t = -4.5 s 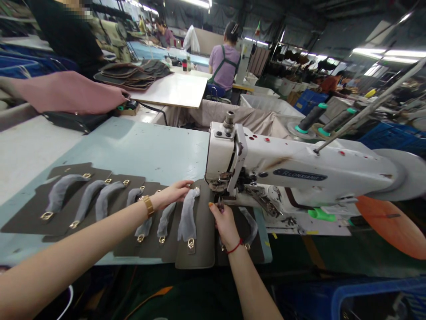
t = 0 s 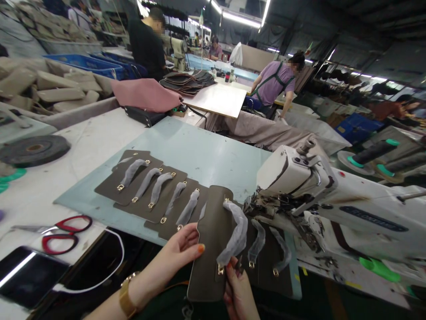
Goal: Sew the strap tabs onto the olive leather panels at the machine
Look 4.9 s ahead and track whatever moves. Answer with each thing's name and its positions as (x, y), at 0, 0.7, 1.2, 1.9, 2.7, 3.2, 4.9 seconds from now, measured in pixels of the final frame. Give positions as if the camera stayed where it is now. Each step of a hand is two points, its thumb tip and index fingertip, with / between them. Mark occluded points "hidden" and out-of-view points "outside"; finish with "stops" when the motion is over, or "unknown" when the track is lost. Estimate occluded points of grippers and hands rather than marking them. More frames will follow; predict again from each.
olive leather panel with wrapped handle: (216, 244) (220, 234) (215, 236) (215, 235) (215, 236) (214, 235) (240, 249)
small metal thread snips: (238, 266) (221, 234) (211, 215) (208, 221) (207, 222) (208, 223) (270, 297)
left hand: (204, 243)/(206, 229) (200, 223)/(204, 227) (204, 229)/(203, 224) (201, 224)/(203, 225) (202, 229)/(204, 234) (200, 226)/(202, 228) (242, 288)/(244, 279)
right hand: (228, 261)/(222, 255) (250, 246)/(252, 240) (216, 217)/(214, 213) (213, 225)/(212, 220) (210, 224)/(212, 222) (213, 229)/(213, 223) (260, 287)/(253, 279)

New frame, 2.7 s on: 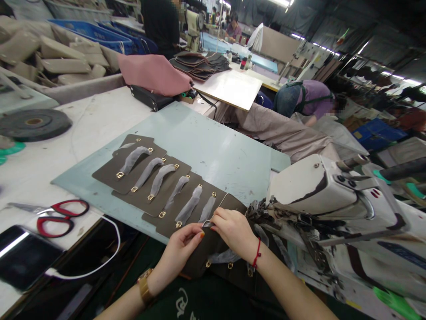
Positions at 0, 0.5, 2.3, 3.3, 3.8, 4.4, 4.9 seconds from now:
olive leather panel with wrapped handle: (216, 242) (214, 241) (243, 262) (236, 258) stops
small metal thread snips: (208, 225) (209, 227) (269, 317) (242, 294) (243, 292) (244, 290) (239, 296)
left hand: (202, 233)/(204, 238) (200, 230)/(202, 232) (240, 305)/(243, 294) (235, 286)/(237, 298) (238, 292)/(235, 304) (231, 285)/(228, 296) (231, 286)/(230, 296)
right hand: (212, 228)/(214, 225) (214, 233)/(215, 226) (260, 306)/(252, 292) (252, 299)/(249, 303) (251, 298)/(251, 305) (251, 299)/(253, 300) (248, 301)/(250, 308)

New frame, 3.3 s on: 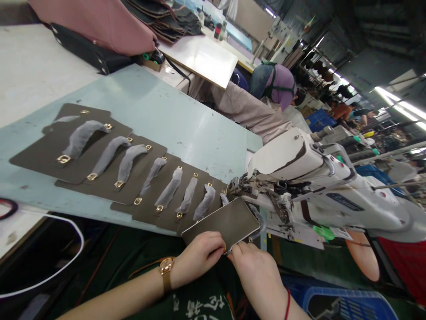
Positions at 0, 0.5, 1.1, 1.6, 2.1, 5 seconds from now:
olive leather panel with wrapped handle: (223, 227) (223, 227) (223, 227) (223, 227) (223, 227) (242, 160)
small metal thread snips: (229, 252) (230, 251) (231, 249) (227, 255) hidden (273, 290)
left hand: (223, 248)/(225, 256) (226, 252)/(224, 261) (220, 248)/(217, 257) (220, 249)/(220, 256) (219, 247)/(219, 255) (187, 216)/(191, 205)
right hand: (237, 254)/(235, 257) (236, 253)/(237, 258) (236, 254)/(238, 255) (234, 256)/(236, 260) (233, 255)/(233, 260) (261, 281)/(242, 270)

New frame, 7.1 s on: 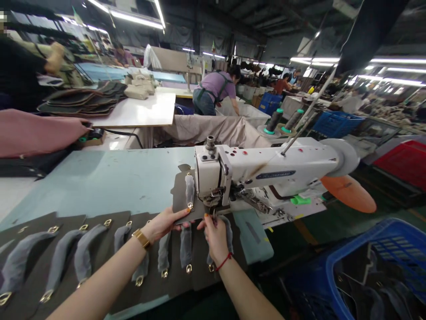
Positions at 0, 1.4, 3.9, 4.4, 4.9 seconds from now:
olive leather panel with wrapped handle: (189, 194) (183, 197) (173, 239) (183, 235) (193, 230)
small metal thread snips: hidden (210, 214) (193, 211) (202, 215) (211, 219)
left hand: (191, 211)/(192, 214) (191, 209)/(187, 222) unknown

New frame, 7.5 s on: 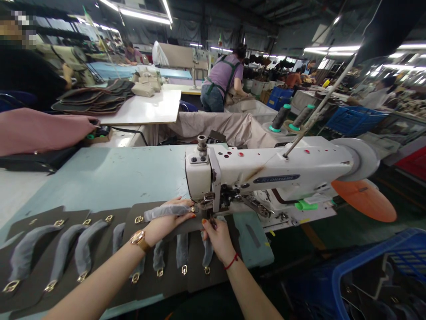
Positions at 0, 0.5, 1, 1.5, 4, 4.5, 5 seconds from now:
olive leather panel with wrapped handle: (168, 220) (171, 214) (172, 215) (167, 216) hidden (175, 260) (199, 261)
small metal thread snips: (213, 223) (212, 216) (212, 214) (212, 216) hidden (209, 221) (214, 217)
left hand: (193, 215)/(195, 206) (193, 204)/(190, 207) (192, 225)/(196, 227) (199, 212)/(189, 228) unknown
right hand: (204, 220)/(205, 235) (204, 210)/(203, 226) stops

